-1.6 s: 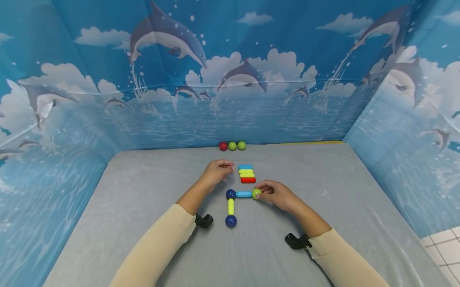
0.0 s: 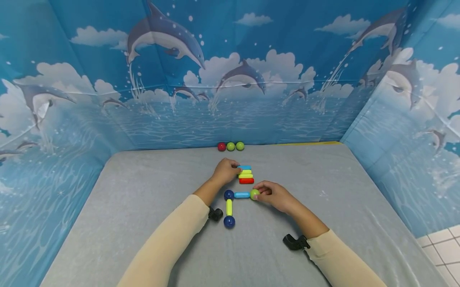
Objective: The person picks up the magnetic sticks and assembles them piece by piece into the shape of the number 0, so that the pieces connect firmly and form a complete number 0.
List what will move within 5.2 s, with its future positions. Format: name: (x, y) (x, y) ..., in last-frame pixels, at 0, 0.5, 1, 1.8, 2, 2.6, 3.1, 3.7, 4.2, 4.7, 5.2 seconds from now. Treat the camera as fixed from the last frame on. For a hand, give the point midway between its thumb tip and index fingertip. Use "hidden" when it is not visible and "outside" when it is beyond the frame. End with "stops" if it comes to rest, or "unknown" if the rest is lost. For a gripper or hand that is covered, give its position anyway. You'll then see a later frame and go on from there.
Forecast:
light blue magnetic stick: (244, 167) (244, 167) (240, 163) (225, 172) (221, 180) (216, 198) (219, 215) (222, 233) (227, 237) stops
left hand: (248, 168) (247, 167) (244, 162) (230, 164) (226, 170) (224, 189) (227, 206) (231, 222) (237, 222) stops

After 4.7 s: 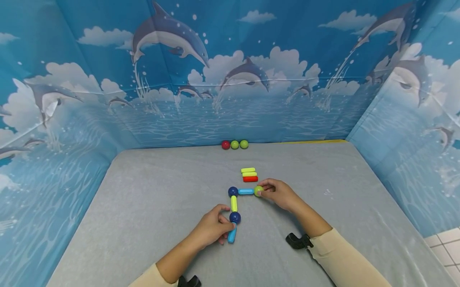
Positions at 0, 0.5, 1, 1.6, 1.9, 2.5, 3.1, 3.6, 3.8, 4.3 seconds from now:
left hand: (241, 218) (243, 220) (244, 219) (243, 214) (244, 213) (244, 213) (236, 198) (227, 167) (227, 159) (226, 149)

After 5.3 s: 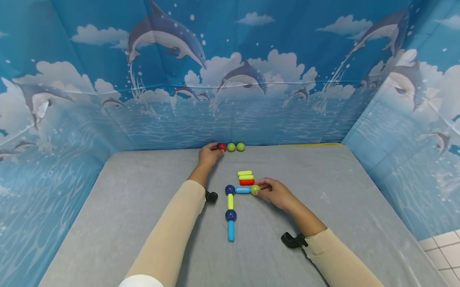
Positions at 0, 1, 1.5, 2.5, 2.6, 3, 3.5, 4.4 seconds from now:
red magnetic ball: (222, 147) (222, 148) (220, 151) (219, 174) (220, 178) (222, 191) (226, 215) (223, 242)
left hand: (227, 147) (230, 148) (228, 151) (227, 173) (229, 178) (231, 191) (235, 215) (233, 243)

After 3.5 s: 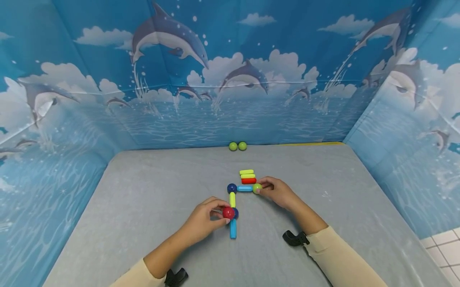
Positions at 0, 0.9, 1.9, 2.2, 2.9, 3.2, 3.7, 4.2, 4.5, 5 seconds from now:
red magnetic ball: (229, 213) (226, 239) (232, 245) stops
left hand: (237, 213) (235, 241) (241, 245) stops
right hand: (264, 187) (264, 186) (264, 187) (264, 187) (263, 181) (261, 177) (259, 171) stops

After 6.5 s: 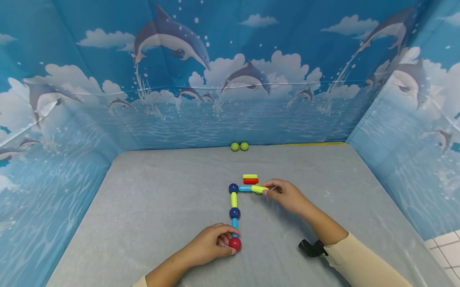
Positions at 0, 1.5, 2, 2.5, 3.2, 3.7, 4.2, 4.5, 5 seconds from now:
yellow magnetic stick: (260, 189) (248, 246) stops
right hand: (270, 190) (258, 245) (257, 249) (259, 237) (261, 199) (261, 175) (261, 162) (259, 155) (256, 149)

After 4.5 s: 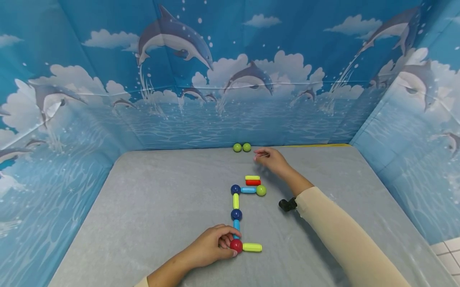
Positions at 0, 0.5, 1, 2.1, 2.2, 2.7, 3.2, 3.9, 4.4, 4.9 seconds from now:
green magnetic ball: (247, 147) (247, 147) (247, 147) (246, 149) (246, 149) (250, 147) (254, 153) (265, 178) (269, 204) (269, 227)
right hand: (261, 155) (258, 148) (258, 145) (252, 148) (253, 149) (257, 145) (261, 152) (273, 176) (277, 202) (277, 224)

